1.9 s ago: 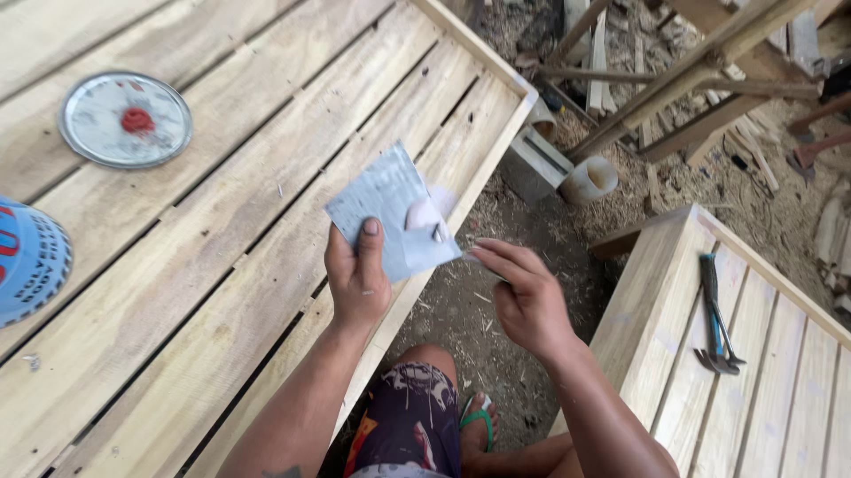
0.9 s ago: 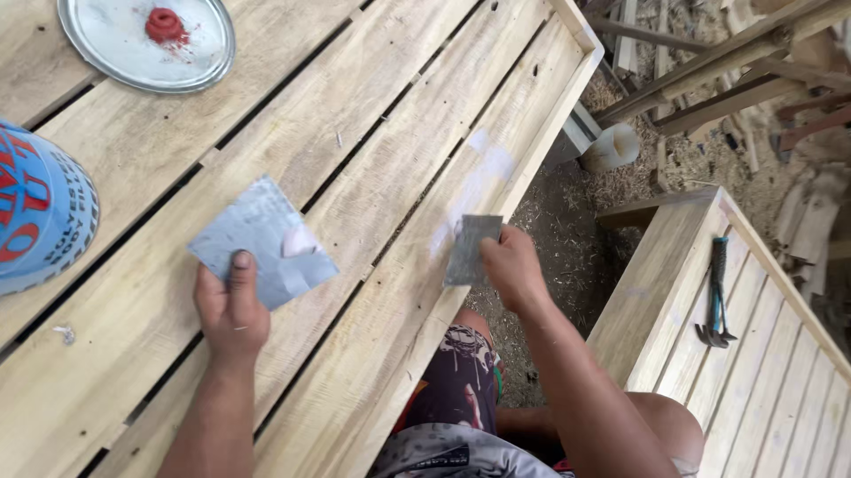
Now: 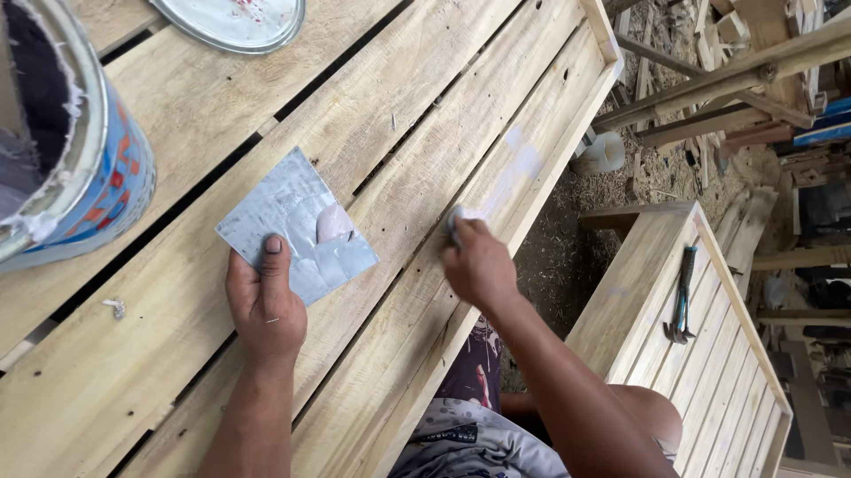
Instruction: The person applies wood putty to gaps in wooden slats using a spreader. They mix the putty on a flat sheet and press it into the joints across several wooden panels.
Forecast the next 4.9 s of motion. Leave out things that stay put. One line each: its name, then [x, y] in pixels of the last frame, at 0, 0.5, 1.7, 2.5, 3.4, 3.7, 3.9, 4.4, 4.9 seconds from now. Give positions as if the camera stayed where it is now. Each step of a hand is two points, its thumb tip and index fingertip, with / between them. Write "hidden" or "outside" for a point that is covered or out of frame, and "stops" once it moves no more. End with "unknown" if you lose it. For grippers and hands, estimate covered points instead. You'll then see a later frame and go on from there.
large square metal putty sheet: [296, 230] [295, 229] [356, 257] [308, 281] [456, 351] [482, 375] [519, 400] outside [680, 185]
small metal putty spreader: [455, 226] [467, 245] [454, 295] [521, 173] [496, 177] [517, 205] [549, 291] [631, 293] [741, 126]
left hand: [272, 239]/[278, 215] [272, 243]/[275, 213] [335, 274]/[334, 248] [303, 301]/[285, 276] [450, 374]/[438, 366] [483, 398]/[467, 383] [532, 430]/[501, 415] outside [680, 197]/[650, 185]
right hand: [453, 243]/[455, 227] [460, 262]/[456, 261] [440, 309]/[432, 306] [549, 189]/[533, 201] [522, 180]/[505, 197] [535, 197]/[513, 207] [582, 285]/[545, 289] [642, 288]/[608, 304] [770, 123]/[746, 135]

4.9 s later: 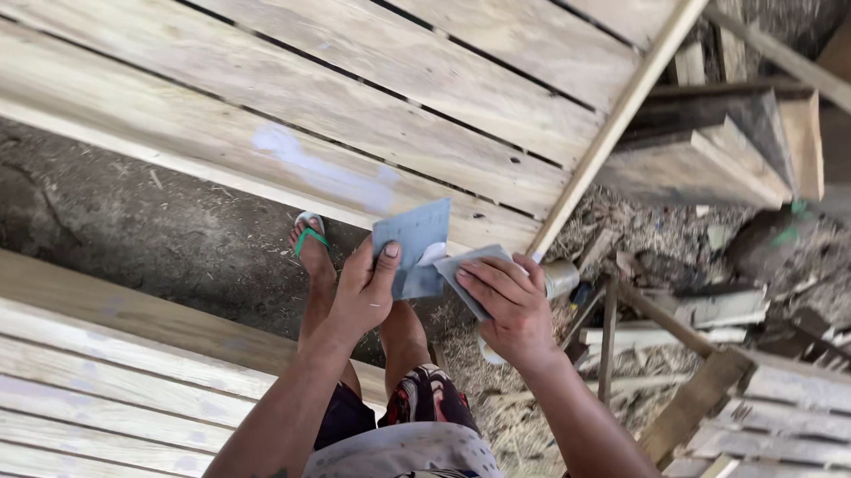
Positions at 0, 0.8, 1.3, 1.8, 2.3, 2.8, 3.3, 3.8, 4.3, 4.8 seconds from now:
large square metal putty sheet: [410, 251] [415, 216] [388, 237] [390, 240] [448, 221] [461, 222] [381, 164] [372, 194] [371, 209] [447, 203]
small metal putty spreader: [475, 278] [509, 216] [498, 216] [493, 214] [508, 256] [502, 251] [481, 210] [485, 235] [464, 198] [492, 245]
left hand: [395, 248]/[404, 231] [400, 221]/[404, 213] [372, 241]/[375, 226] [373, 244]/[376, 228] [432, 223]/[429, 207] [452, 226]/[451, 210] [367, 180]/[358, 165] [361, 203]/[359, 199] [356, 220]/[346, 203] [427, 207]/[426, 190]
right hand: [487, 306]/[465, 277] [499, 235]/[492, 209] [501, 236]/[502, 208] [497, 225]/[499, 206] [498, 271]/[501, 249] [508, 261]/[492, 241] [477, 229]/[466, 201] [493, 243]/[479, 223] [456, 220]/[470, 196] [488, 264]/[484, 233]

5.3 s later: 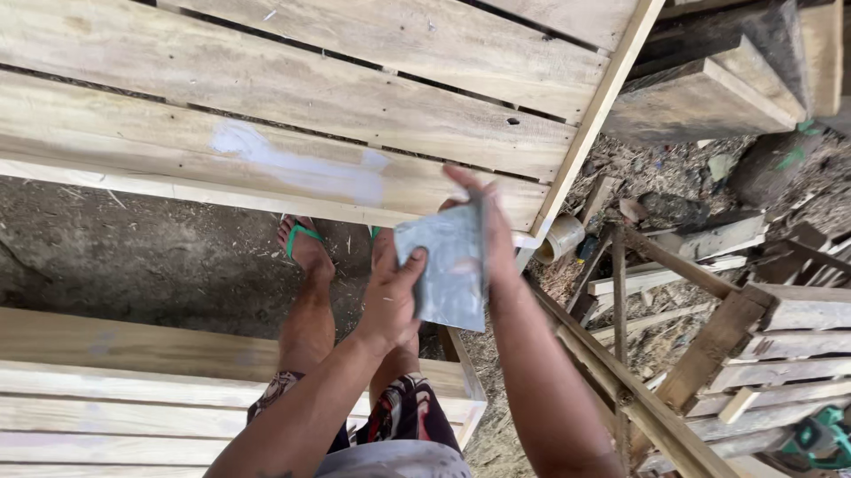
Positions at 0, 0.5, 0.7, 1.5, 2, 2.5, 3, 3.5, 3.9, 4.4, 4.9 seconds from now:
large square metal putty sheet: [444, 264] [302, 227] [262, 252] hidden hidden hidden hidden hidden hidden hidden hidden
small metal putty spreader: [438, 283] [379, 312] [303, 325] hidden hidden hidden hidden hidden hidden hidden hidden
left hand: [415, 251]/[425, 233] [293, 261]/[280, 236] [249, 301]/[254, 240] unknown
right hand: [498, 188]/[451, 173] [393, 332]/[375, 310] [293, 319]/[287, 310] unknown

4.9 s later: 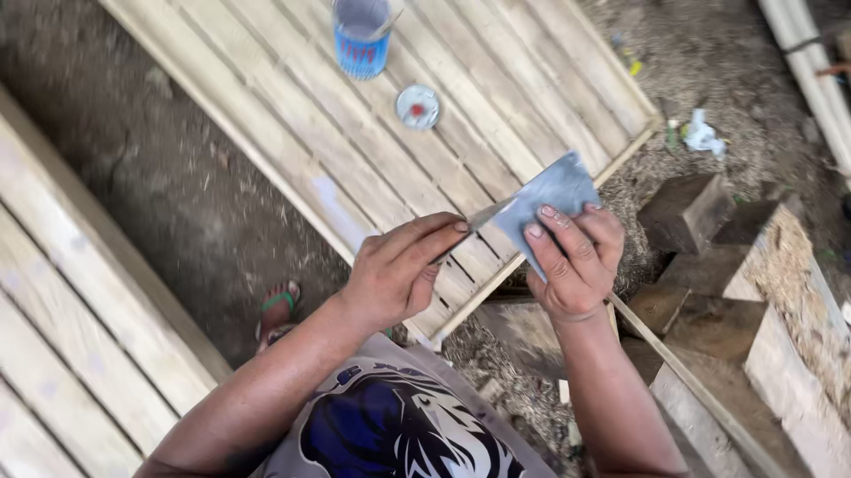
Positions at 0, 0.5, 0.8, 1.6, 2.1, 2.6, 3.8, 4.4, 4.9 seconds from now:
large square metal putty sheet: [481, 219] [201, 245] [228, 233] [257, 234] [258, 236] [261, 236] [313, 220] [336, 247] [327, 249]
small metal putty spreader: [548, 212] [362, 224] [356, 240] [368, 250] [361, 250] [357, 257] [366, 219] [370, 213] [383, 231]
left hand: [437, 260]/[458, 231] [196, 254]/[190, 245] [223, 236]/[219, 232] [254, 236]/[252, 232] [255, 238]/[253, 235] [259, 235]/[256, 231] [304, 219]/[306, 214] [331, 250]/[333, 241] [324, 249]/[322, 246]
right hand: [529, 233]/[530, 225] [374, 241]/[357, 233] [366, 244]/[355, 242] [376, 253]/[368, 249] [366, 255]/[358, 250] [363, 250]/[356, 248] [363, 222]/[363, 214] [372, 218]/[368, 217] [388, 226]/[386, 226]

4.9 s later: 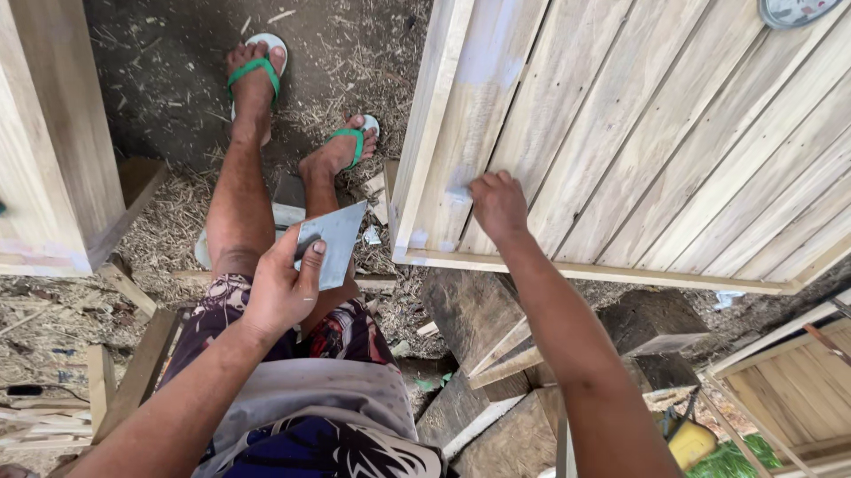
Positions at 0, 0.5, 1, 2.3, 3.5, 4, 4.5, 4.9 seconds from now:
large square metal putty sheet: [328, 247] [333, 246] [338, 242] [445, 309] [303, 232] [252, 212] [267, 214] [258, 217]
small metal putty spreader: [460, 194] [454, 227] [444, 242] hidden [417, 263] [426, 246] [424, 248] [421, 258]
left hand: [321, 244]/[323, 225] [327, 238]/[328, 226] [331, 236]/[332, 226] [424, 282]/[442, 247] [288, 238]/[278, 208] [240, 210]/[243, 195] [255, 210]/[261, 197] [247, 208]/[251, 192]
right hand: [476, 193]/[472, 191] [469, 236]/[461, 227] [458, 249]/[448, 240] [516, 280]/[521, 179] [415, 266]/[410, 264] [437, 254]/[427, 244] [437, 249]/[428, 244] [430, 260]/[422, 254]

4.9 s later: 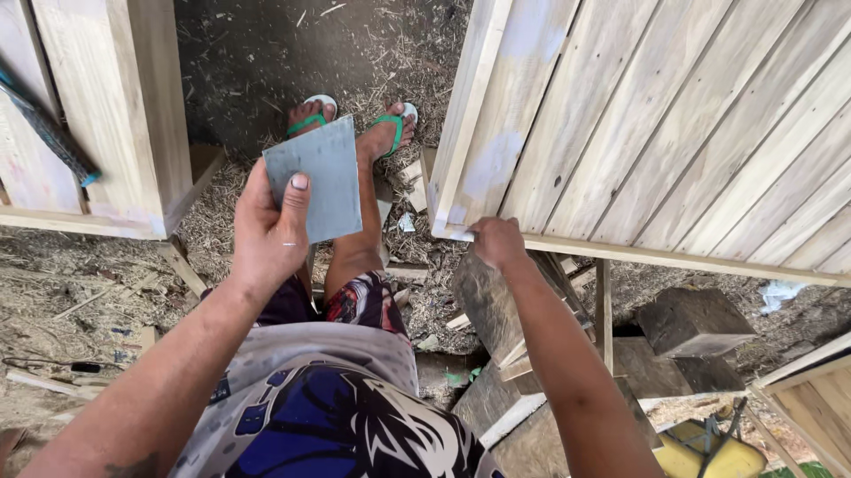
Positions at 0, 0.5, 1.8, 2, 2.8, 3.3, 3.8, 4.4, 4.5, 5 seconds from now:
large square metal putty sheet: [314, 181] [309, 154] outside hidden hidden outside outside [615, 433] [617, 441] outside
small metal putty spreader: [471, 232] [514, 200] outside outside outside outside outside [547, 401] [541, 390] [569, 424]
left hand: [302, 169]/[304, 149] [295, 156]/[285, 99] unknown
right hand: [481, 235]/[471, 229] [513, 203]/[509, 188] outside outside outside outside outside [538, 397]/[554, 398] [531, 389]/[549, 387] [564, 429]/[572, 420]

